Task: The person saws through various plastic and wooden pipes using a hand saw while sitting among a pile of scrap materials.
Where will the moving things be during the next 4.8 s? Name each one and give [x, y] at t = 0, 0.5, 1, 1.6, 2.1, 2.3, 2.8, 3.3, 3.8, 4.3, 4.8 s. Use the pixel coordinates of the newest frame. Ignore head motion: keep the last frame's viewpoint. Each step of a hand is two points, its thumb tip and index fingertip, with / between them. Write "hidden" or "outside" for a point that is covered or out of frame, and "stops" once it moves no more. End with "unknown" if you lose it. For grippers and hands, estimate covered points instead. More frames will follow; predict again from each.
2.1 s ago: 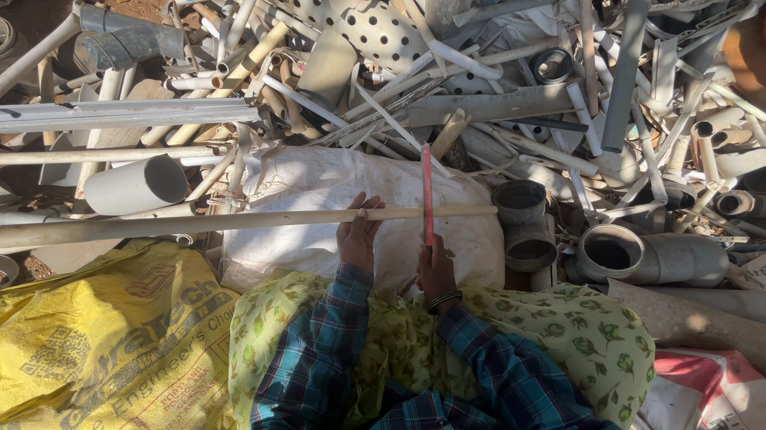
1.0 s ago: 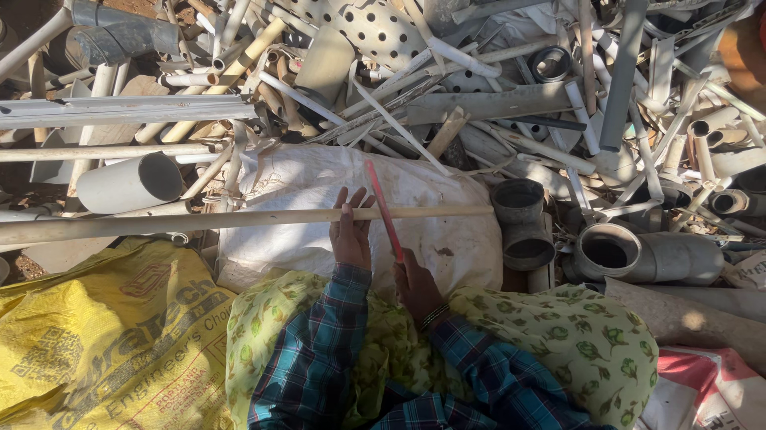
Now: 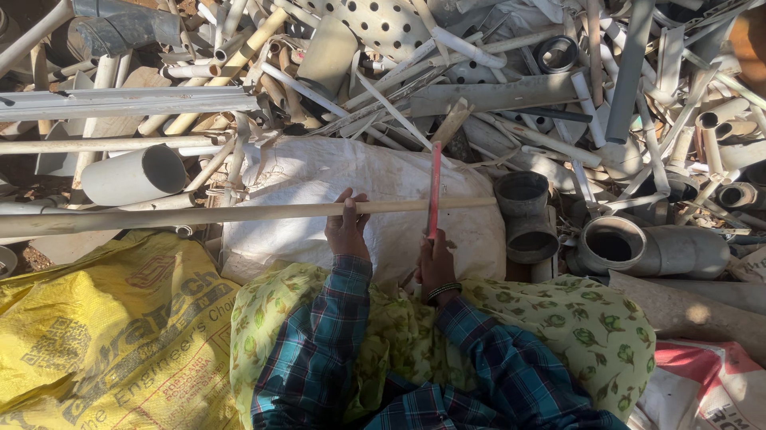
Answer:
red hacksaw blade: [434, 191] [460, 198] [456, 195] [384, 209] [420, 192] [442, 195] [412, 200] [384, 210] [391, 208] [415, 198] [453, 208]
long cream pipe: [247, 213] [245, 207] [243, 201] [246, 204] [246, 200] [241, 203] [236, 203] [232, 208] [233, 205] [234, 203] [221, 217]
left hand: [349, 200]/[348, 190] [358, 203]/[351, 189] [363, 203]/[349, 188] [363, 204]/[352, 193] [365, 201]/[357, 195] [378, 209]/[363, 193] [372, 207]/[352, 193] [366, 204]/[348, 193] [363, 201]/[349, 194] [363, 202]/[353, 194] [372, 206]/[364, 194]
right hand: [419, 249]/[427, 237] [431, 242]/[432, 237] [428, 243]/[430, 236] [405, 253]/[409, 238] [417, 247]/[421, 237] [422, 245]/[425, 234] [410, 251]/[414, 238] [401, 258]/[404, 243] [406, 258]/[408, 242] [413, 254]/[418, 244] [428, 252]/[427, 250]

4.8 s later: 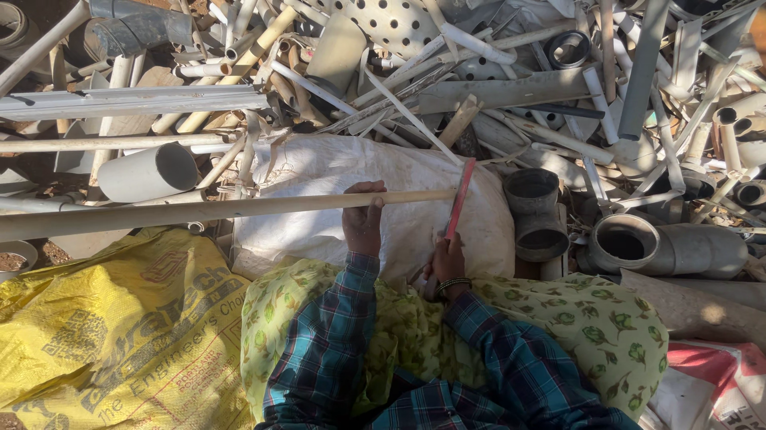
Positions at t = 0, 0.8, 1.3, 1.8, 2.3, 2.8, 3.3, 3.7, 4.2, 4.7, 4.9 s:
red hacksaw blade: [460, 201] [434, 193] [455, 193] [452, 194] [424, 194] [387, 207] [404, 193] [387, 205] [407, 196] [436, 194] [427, 197]
long cream pipe: [230, 208] [234, 205] [237, 185] [228, 197] [229, 228] [234, 207] [236, 183] [233, 211] [237, 186] [235, 197] [234, 193]
left hand: [379, 197]/[371, 186] [367, 192]/[358, 188] [373, 194]/[361, 187] [369, 192]/[357, 189] [371, 191]/[368, 191] [359, 191]/[363, 193] [370, 195]/[363, 191] [344, 197]/[343, 196] [374, 196]/[366, 191] [352, 196]/[361, 190] [363, 199]/[361, 188]
right hand: [434, 245]/[433, 243] [423, 245]/[425, 237] [430, 241]/[431, 241] [427, 242]/[429, 238] [416, 245]/[419, 236] [407, 249]/[409, 233] [416, 243]/[421, 229] [408, 251]/[411, 237] [413, 249]/[420, 235] stops

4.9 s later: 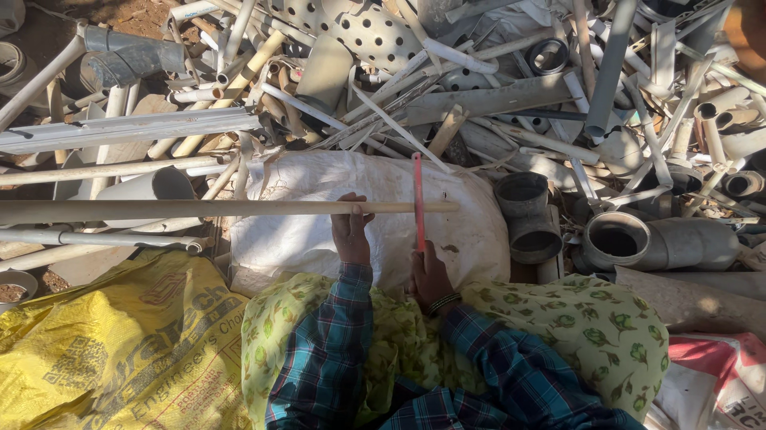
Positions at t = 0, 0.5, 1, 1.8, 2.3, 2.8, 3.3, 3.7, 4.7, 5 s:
red hacksaw blade: [419, 203] [396, 210] [377, 217] [388, 210] [389, 206] [433, 192] [484, 174] [329, 182] [660, 238] [629, 265]
long cream pipe: [229, 208] [230, 204] [234, 207] [232, 220] [243, 215] [235, 216] [278, 184] [248, 139] hidden hidden
left hand: [355, 207]/[353, 197] [360, 205]/[352, 198] [355, 204]/[347, 196] [366, 201]/[362, 199] [359, 200]/[355, 202] [358, 202]/[351, 198] [356, 207]/[351, 205] [312, 181]/[308, 176] [432, 235]/[440, 233] [411, 226]/[419, 222]
right hand: [413, 253]/[414, 247] [408, 256]/[410, 245] [403, 257]/[407, 246] [406, 253]/[407, 241] [411, 255]/[414, 242] [420, 245]/[427, 238] [468, 244]/[463, 227] [355, 246]/[358, 208] [628, 290]/[651, 288] [599, 305]/[614, 307]

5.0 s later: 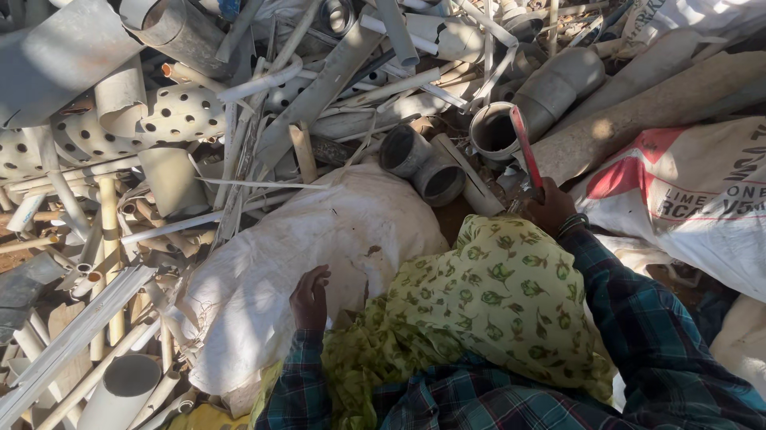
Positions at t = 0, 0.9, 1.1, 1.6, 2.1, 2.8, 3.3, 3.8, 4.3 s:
red hacksaw blade: [527, 149] [407, 29] [411, 39] [518, 181] [540, 188] [205, 205] [417, 73] [391, 52] [391, 88]
long gray pipe: [396, 29] outside outside [422, 73] [292, 155] outside hidden hidden hidden
broken gray pipe shard: [317, 96] [317, 96] [317, 96] [317, 96] [317, 96] [317, 96] [317, 96] [317, 96] [328, 108]
left hand: [321, 278]/[327, 268] [365, 291]/[370, 282] [364, 272]/[369, 263] [431, 117]/[430, 117] [418, 187]/[414, 178] [192, 256]/[159, 247] [352, 151]/[349, 138] [344, 110]/[338, 89] [339, 135]/[339, 132]
right hand: [529, 201]/[542, 193] [384, 65]/[417, 35] [393, 73]/[405, 64] [507, 226]/[511, 204] [486, 209]/[484, 184] [262, 236]/[242, 196] [423, 120]/[424, 118] [431, 74]/[425, 66] [414, 102]/[412, 93]

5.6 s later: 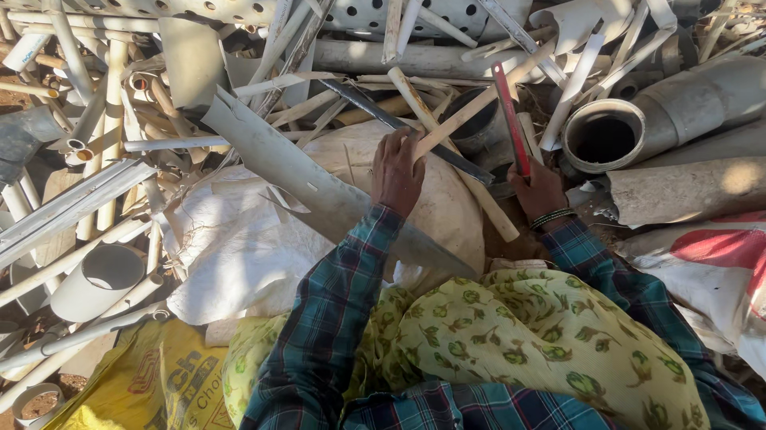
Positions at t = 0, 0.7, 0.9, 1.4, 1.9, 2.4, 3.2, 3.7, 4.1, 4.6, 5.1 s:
red hacksaw blade: [511, 119] [507, 174] [575, 179] [343, 248] [106, 193] [367, 167] [358, 292] [363, 286] [448, 264] [222, 232] [262, 40]
thin tan pipe: [481, 102] [503, 132] [424, 151] [93, 428] outside outside outside stops
short cream pipe: [455, 155] [472, 165] [523, 183] [283, 343] outside [12, 345] stops
broken gray pipe shard: [329, 191] [329, 191] [329, 191] [329, 191] [329, 191] [334, 191] [293, 305] [325, 293] [265, 290] [170, 271] hidden
thin black strip: [407, 131] [407, 131] [407, 131] [407, 131] [407, 131] [377, 104] [372, 199] [366, 217] [493, 232] [239, 184] hidden
left hand: [421, 162]/[419, 135] [450, 254]/[448, 257] [391, 311]/[393, 304] [360, 384]/[321, 338] [133, 288]/[86, 279] [397, 246]/[385, 239] [372, 376]/[340, 341] [369, 331]/[342, 303] [353, 361]/[329, 330] [171, 278]/[162, 261] [223, 201]/[207, 175]
right hand: [512, 180]/[516, 176] [501, 223]/[508, 210] [571, 247]/[580, 224] [383, 307]/[385, 272] [176, 255]/[177, 247] [378, 216]/[397, 199] [394, 366]/[406, 332] [390, 351]/[393, 304] [524, 326]/[504, 269] [284, 279]/[282, 242] [303, 90]/[303, 88]

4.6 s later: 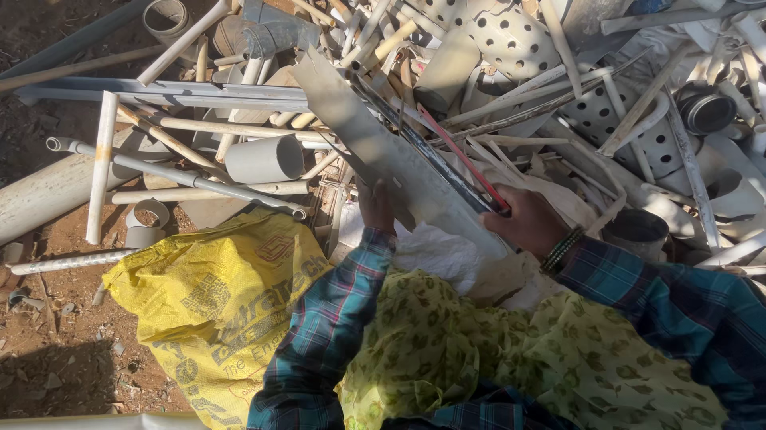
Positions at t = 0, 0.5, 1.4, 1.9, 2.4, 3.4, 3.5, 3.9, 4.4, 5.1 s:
red hacksaw blade: [463, 159] [605, 60] [600, 185] [668, 153] [624, 120] [576, 122] [579, 138] [554, 95] [513, 23] [309, 20]
bunch of white plastic strips: hidden [484, 142] [484, 147] [479, 131] [409, 239] [320, 246] [324, 245] [358, 224] [376, 159] [326, 135]
bent white plastic channel: [691, 167] [691, 167] [691, 167] [691, 167] [634, 170] [619, 182] [617, 209] [517, 159] [478, 136] [348, 101]
left hand: [379, 168]/[373, 153] [458, 142]/[466, 118] [479, 153]/[472, 135] [472, 133]/[470, 114] [355, 280]/[355, 237] [296, 345]/[290, 338] [303, 351]/[296, 340] [346, 316]/[343, 323] [396, 227]/[396, 226] [372, 175]/[365, 166]
right hand: [488, 219]/[490, 195] [602, 106]/[598, 105] [606, 224]/[611, 206] [639, 196]/[637, 192] [600, 162]/[601, 154] [566, 157]/[566, 150] [567, 161]/[564, 154] [572, 200]/[576, 194] [489, 91]/[489, 94] [350, 107]/[345, 84]

